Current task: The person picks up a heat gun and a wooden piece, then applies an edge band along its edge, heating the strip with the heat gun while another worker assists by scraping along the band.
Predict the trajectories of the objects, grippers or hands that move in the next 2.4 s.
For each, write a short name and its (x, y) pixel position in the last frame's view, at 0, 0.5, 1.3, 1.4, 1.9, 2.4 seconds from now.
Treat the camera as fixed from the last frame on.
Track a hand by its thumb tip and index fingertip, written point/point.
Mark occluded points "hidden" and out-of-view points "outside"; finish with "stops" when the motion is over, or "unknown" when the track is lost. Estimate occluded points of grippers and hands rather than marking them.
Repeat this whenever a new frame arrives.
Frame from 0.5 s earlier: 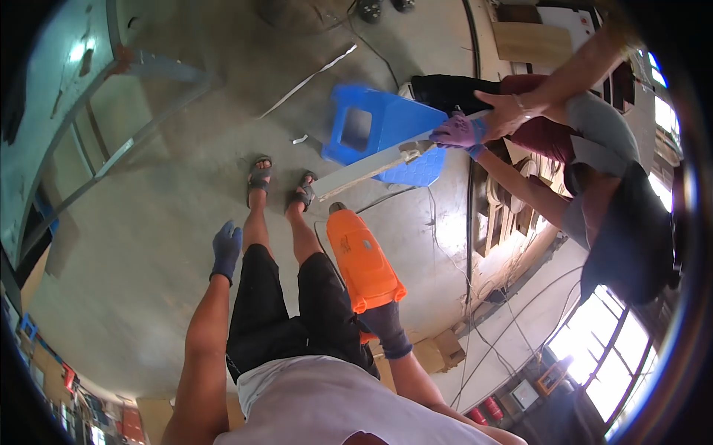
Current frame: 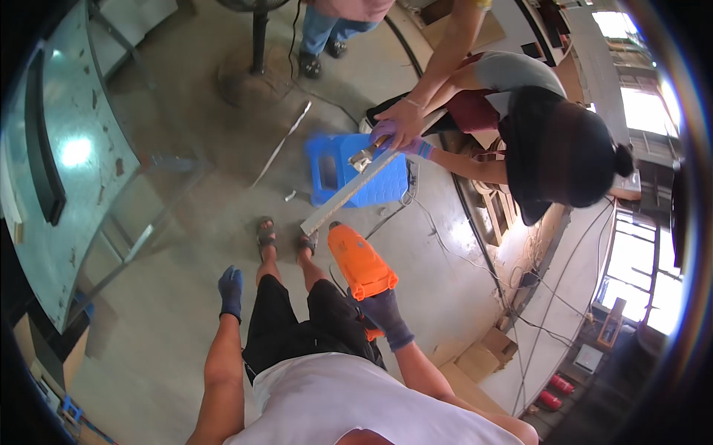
orange heat gun: (361, 263) (378, 293) (408, 309) (410, 308) (418, 304) (421, 304)
left hand: (237, 270)/(232, 265) (222, 259)/(221, 261) (250, 320)/(250, 324) (252, 322)/(253, 327) (253, 304)/(252, 304) (258, 310)/(260, 316)
right hand: (351, 290)/(356, 270) (363, 320)/(373, 297) (405, 334)/(397, 322) (408, 332)/(399, 321) (414, 329)/(405, 319) (417, 328)/(410, 317)

